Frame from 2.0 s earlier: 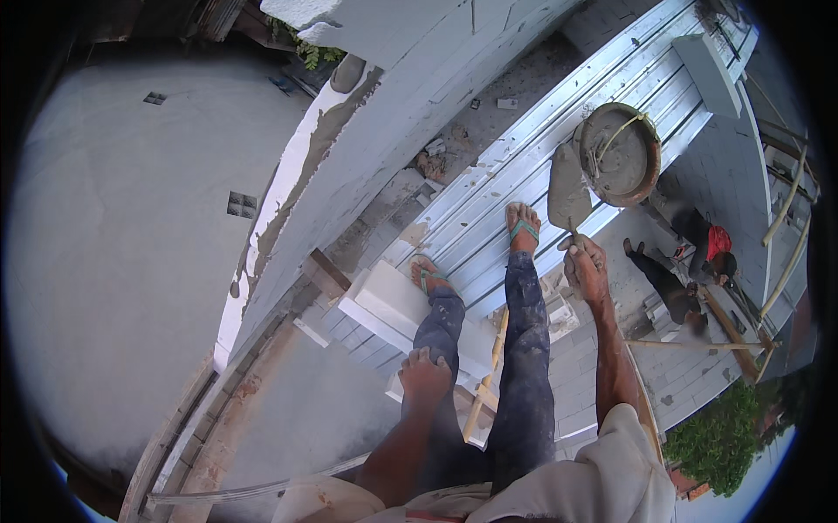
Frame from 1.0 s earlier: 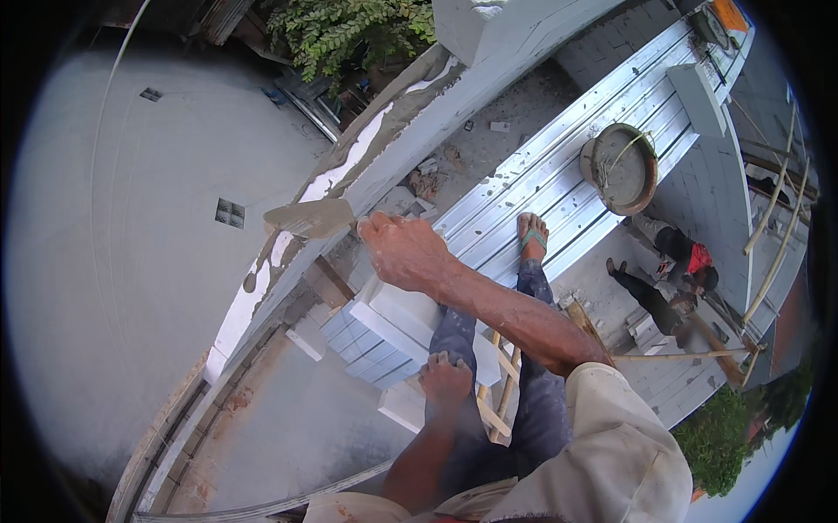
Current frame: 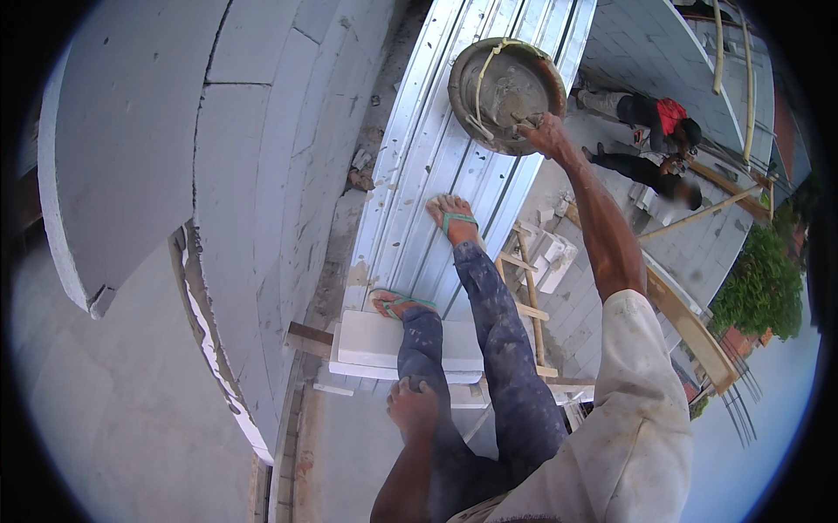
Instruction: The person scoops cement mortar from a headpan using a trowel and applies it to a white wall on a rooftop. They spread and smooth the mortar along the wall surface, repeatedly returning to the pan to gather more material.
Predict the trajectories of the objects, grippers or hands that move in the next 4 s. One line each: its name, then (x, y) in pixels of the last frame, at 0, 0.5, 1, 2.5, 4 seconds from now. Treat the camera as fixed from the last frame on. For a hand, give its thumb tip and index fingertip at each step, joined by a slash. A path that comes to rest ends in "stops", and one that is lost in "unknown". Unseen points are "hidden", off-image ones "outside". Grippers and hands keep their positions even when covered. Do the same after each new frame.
mortar trowel with wooden handle: (517, 115) (520, 140) (242, 247) (505, 160) (505, 160)
white lightweight concrete block: (395, 336) (395, 336) (395, 336) (395, 336) (427, 321)
left hand: (422, 385)/(405, 380) (426, 381)/(411, 375) (432, 377)/(416, 372) (424, 372)/(409, 369) (452, 377)/(449, 376)
right hand: (522, 127)/(526, 125) (524, 193)/(539, 196) (284, 288)/(312, 271) (532, 205)/(539, 181) (418, 328)/(417, 337)

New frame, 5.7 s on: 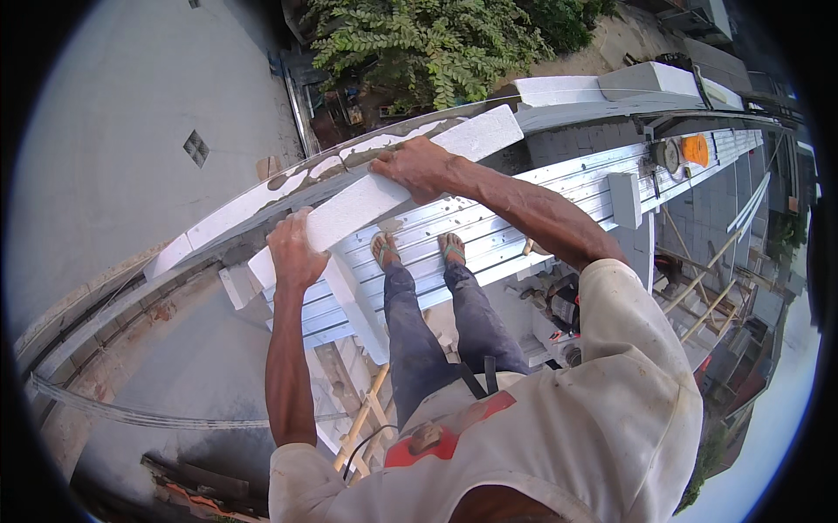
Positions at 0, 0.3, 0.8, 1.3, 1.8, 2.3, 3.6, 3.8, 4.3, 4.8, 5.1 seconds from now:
white lightweight concrete block: (382, 192) (382, 140) (388, 136) (376, 141) (386, 136) (393, 129) (394, 135) (394, 135) (396, 128) (382, 135) (380, 133)
claw hammer with wooden handle: (700, 89) (700, 89) (700, 89) (700, 89) (700, 89) (700, 89) (719, 108) (696, 150) (452, 197) (422, 168) (413, 167)
left hand: (320, 249)/(306, 210) (304, 193)/(299, 150) (309, 176)/(310, 138) (311, 172)/(312, 134) (317, 179)/(315, 130) (359, 160)/(351, 109) (406, 243)/(364, 232) (380, 183)/(347, 146) (367, 140)/(362, 107) (374, 138)/(363, 109) (378, 139)/(363, 108)
right hand: (409, 187)/(378, 167) (406, 137)/(375, 119) (417, 133)/(387, 113) (425, 134)/(388, 109) (424, 163)/(407, 120) (586, 259)/(592, 249) (717, 114)/(723, 111) (688, 158)/(681, 167) (474, 201)/(465, 184) (438, 174)/(426, 165) (425, 173)/(416, 165)

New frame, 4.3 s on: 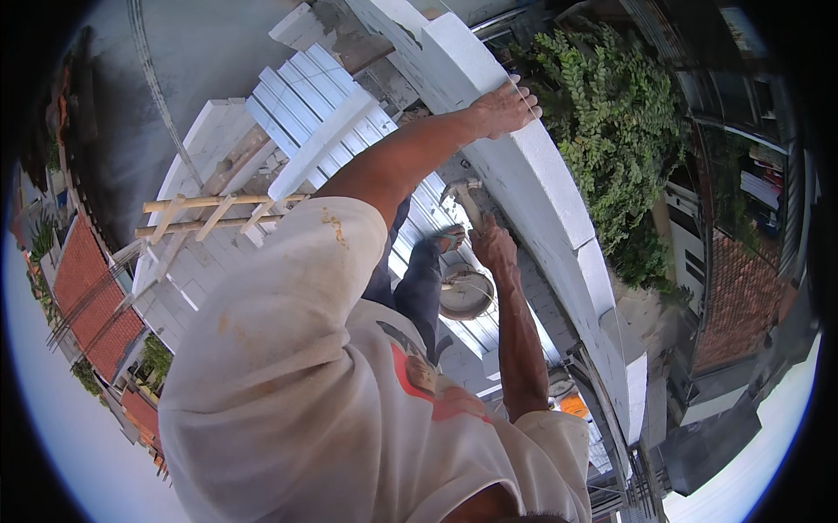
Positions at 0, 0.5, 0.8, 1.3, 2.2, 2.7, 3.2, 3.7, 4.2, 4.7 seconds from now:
white lightweight concrete block: (521, 141) (511, 130) (512, 127) (511, 138) (518, 150) (510, 134) (512, 133) (511, 139) (503, 130) (505, 123)
claw hammer with wooden handle: (471, 209) (486, 173) (484, 164) (464, 170) (511, 218) (493, 239) (497, 293) (576, 262) (566, 258) (565, 241)
left hand: (502, 117)/(533, 106) (507, 123)/(533, 108) (506, 127)/(534, 108) (502, 124)/(529, 110) (489, 122)/(522, 99) (482, 111)/(525, 102) (489, 116)/(524, 104) (486, 115)/(524, 103) (499, 119)/(522, 107) (501, 121)/(525, 106)
right hand: (474, 230)/(485, 217) (486, 189)/(489, 174) (483, 177)/(486, 165) (470, 180)/(471, 177) (520, 238)/(521, 247) (480, 267)/(497, 254) (478, 320)/(488, 315) (553, 280)/(560, 287) (544, 277)/(550, 287) (546, 260)/(552, 265)

